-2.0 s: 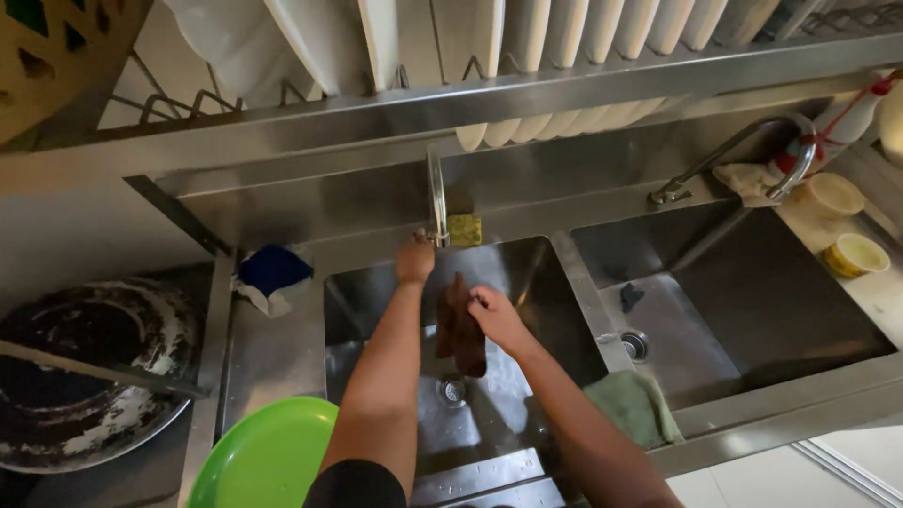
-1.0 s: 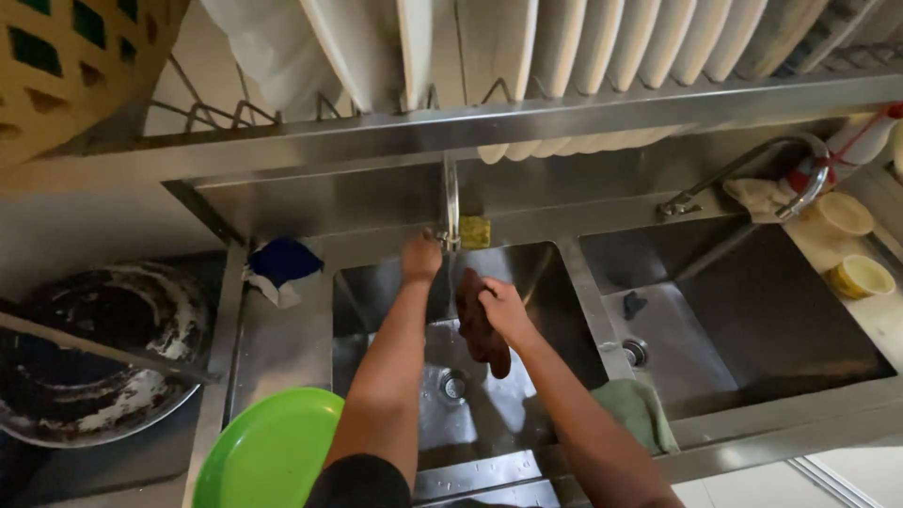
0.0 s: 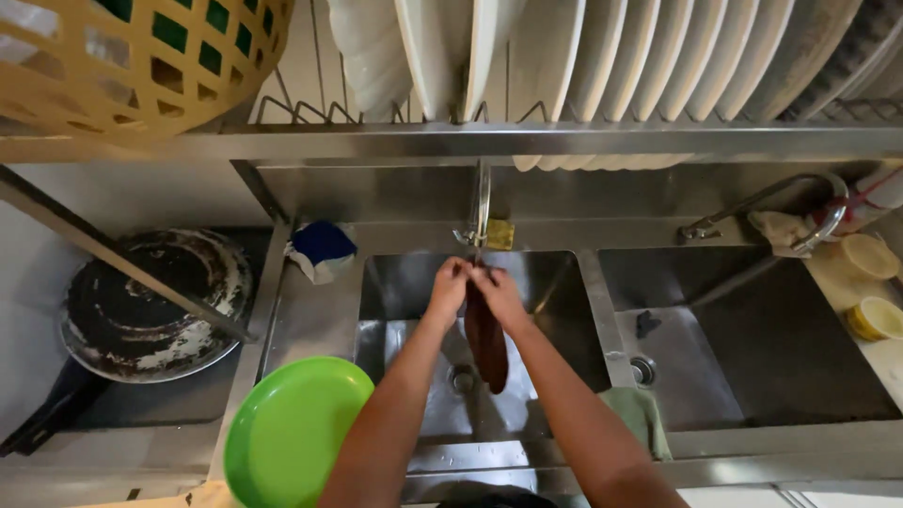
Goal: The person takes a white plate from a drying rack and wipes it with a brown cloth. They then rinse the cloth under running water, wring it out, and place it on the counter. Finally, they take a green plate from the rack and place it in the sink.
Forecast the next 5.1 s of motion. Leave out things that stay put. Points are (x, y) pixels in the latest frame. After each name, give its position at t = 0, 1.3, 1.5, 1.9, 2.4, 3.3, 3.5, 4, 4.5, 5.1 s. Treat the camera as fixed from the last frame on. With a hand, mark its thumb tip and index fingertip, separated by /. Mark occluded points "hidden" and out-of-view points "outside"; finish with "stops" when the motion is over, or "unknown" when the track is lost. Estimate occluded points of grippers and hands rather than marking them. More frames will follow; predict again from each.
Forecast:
brown cloth: (485, 333) (476, 347) (479, 337) (483, 321) (471, 328) (493, 318) (512, 316) (503, 339) (473, 352) (505, 303)
left hand: (471, 267)/(472, 271) (491, 277)/(493, 272) (476, 287)/(475, 278) (478, 274)/(481, 266) (471, 278)/(465, 263) (483, 292)/(484, 293) (489, 294)/(483, 300) (472, 284)/(472, 279) (487, 312)/(466, 265) (479, 313)/(481, 304)
right hand: (480, 269)/(476, 272) (471, 304)/(474, 282) (487, 290)/(487, 288) (485, 292)/(483, 277) (482, 277)/(475, 268) (544, 251)/(545, 250) (576, 247)/(579, 246) (536, 286)/(537, 270) (461, 283)/(462, 285) (533, 284)/(531, 289)

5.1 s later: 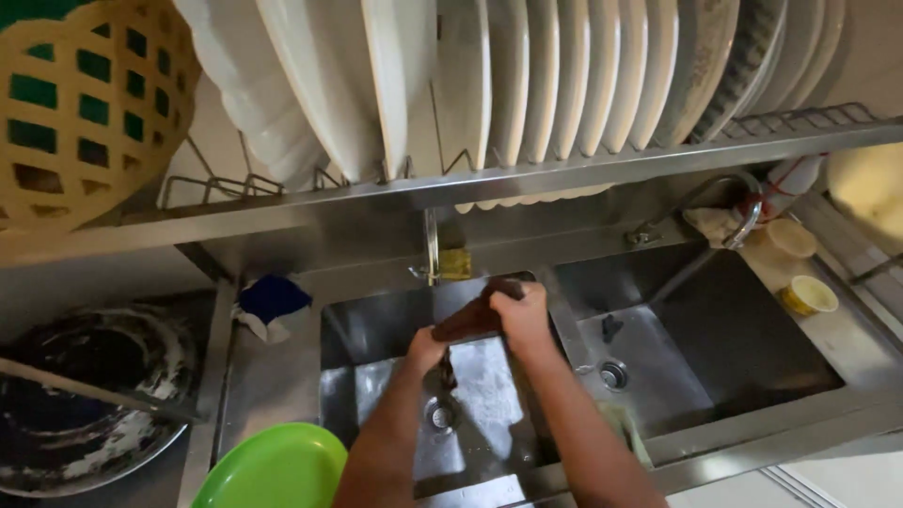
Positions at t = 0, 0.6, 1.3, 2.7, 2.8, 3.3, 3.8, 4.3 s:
brown cloth: (473, 319) (468, 336) (449, 343) (446, 332) (445, 345) (450, 359) (468, 345) (447, 310)
left hand: (449, 330)/(450, 322) (468, 323)/(464, 302) (421, 312)/(440, 314) (454, 309)/(465, 316) (459, 317)/(468, 330) (449, 331)/(458, 341) (477, 319)/(463, 319) (457, 309)/(445, 293)
right hand: (494, 299)/(494, 304) (485, 344)/(478, 362) (457, 322)/(439, 324) (441, 326)/(437, 324) (439, 340)/(437, 338) (462, 335)/(459, 332) (479, 325)/(456, 327) (445, 307)/(422, 314)

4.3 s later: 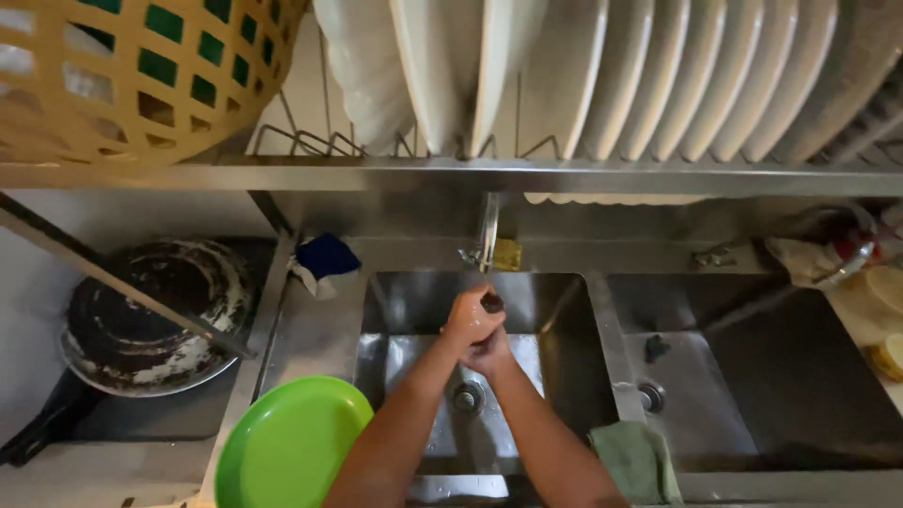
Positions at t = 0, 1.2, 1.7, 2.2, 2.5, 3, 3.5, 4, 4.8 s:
brown cloth: (490, 306) (480, 360) (473, 381) (467, 395) (464, 393) (453, 397) (478, 372) (505, 345) (515, 355)
chrome faucet handle: (467, 255) (467, 255) (467, 255) (467, 255) (467, 255) (467, 255) (467, 255) (467, 255) (476, 240)
left hand: (500, 308)/(491, 289) (493, 338)/(505, 346) (504, 353)/(515, 361) (516, 356)/(524, 360) (519, 354)/(527, 360) (506, 348)/(516, 354) (520, 333)/(520, 330) (507, 322)/(509, 335) (485, 239)/(470, 231)
right hand: (487, 302)/(462, 305) (464, 364)/(464, 355) (463, 380)/(474, 378) (474, 399)/(478, 388) (466, 398)/(469, 388) (451, 407)/(448, 385) (453, 393)/(454, 380) (494, 343)/(499, 344) (518, 327)/(527, 334)

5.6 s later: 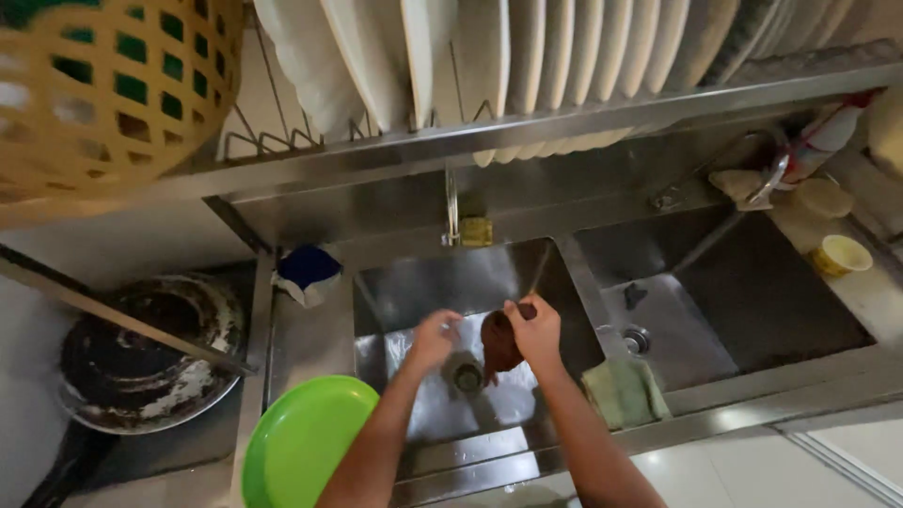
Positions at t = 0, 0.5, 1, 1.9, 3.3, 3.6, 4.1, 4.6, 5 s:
brown cloth: (501, 339) (497, 333) (499, 350) (478, 407) (517, 320) (517, 346) (528, 338) (506, 329) (498, 381)
left hand: (455, 337)/(459, 320) (481, 352)/(462, 310) (486, 339)/(473, 305) (485, 316)/(483, 313) (429, 315)/(419, 288) (394, 286)/(397, 272) (403, 296)/(396, 277) (387, 293)/(383, 291) (493, 310)/(491, 303)
right hand: (506, 307)/(518, 313) (513, 333)/(520, 302) (517, 355)/(517, 319) (497, 338)/(485, 330) (610, 271)/(629, 271) (622, 282)/(631, 261) (648, 279)/(653, 243) (607, 265)/(615, 267) (502, 307)/(496, 301)

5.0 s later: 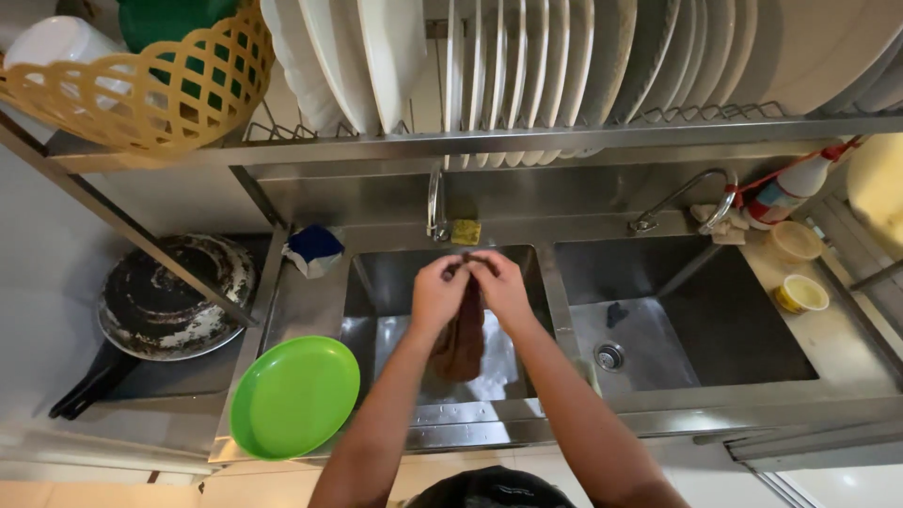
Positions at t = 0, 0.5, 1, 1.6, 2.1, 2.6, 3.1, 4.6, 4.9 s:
brown cloth: (464, 325) (462, 298) (472, 299) (482, 316) (478, 315) (506, 297) (533, 295) (749, 330) (796, 357)
left hand: (464, 266)/(464, 262) (448, 266)/(447, 260) (425, 273)/(427, 262) (433, 284)/(432, 274) (465, 307)/(462, 285) (485, 298)/(481, 272) (512, 290)/(505, 271) (776, 333)/(767, 313) (839, 353)/(833, 332)
right hand: (472, 265)/(468, 260) (487, 283)/(491, 269) (515, 270)/(519, 258) (531, 285)/(532, 274) (507, 305)/(503, 284) (561, 287)/(552, 265) (605, 273)/(601, 262) (876, 313)/(871, 301) outside

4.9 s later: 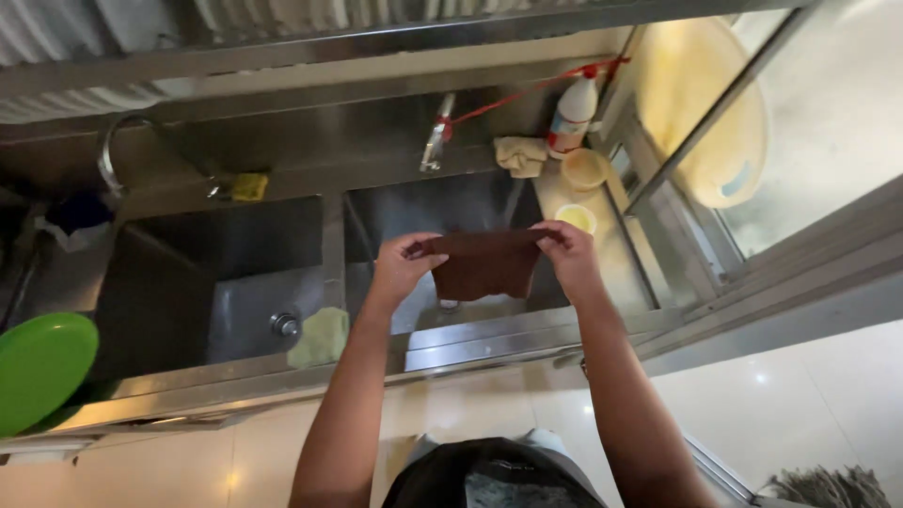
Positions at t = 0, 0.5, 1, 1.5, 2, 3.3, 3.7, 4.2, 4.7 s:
brown cloth: (483, 265) (556, 265) (581, 272) (594, 299) (579, 297) stops
left hand: (443, 255)/(440, 235) (542, 266)/(539, 248) (584, 270)/(581, 256) (629, 304)/(606, 264) (595, 301)/(554, 237) (349, 228)/(307, 167) (290, 179)/(255, 115) (275, 142)/(241, 78) (249, 117)/(210, 49)
right hand: (542, 237)/(534, 225) (631, 243)/(625, 233) (658, 252)/(652, 244) (659, 287)/(647, 272) (630, 262)/(634, 222) (403, 190)/(405, 139) (339, 153)/(341, 104) (320, 117)/(313, 63) (308, 110)/(300, 52)

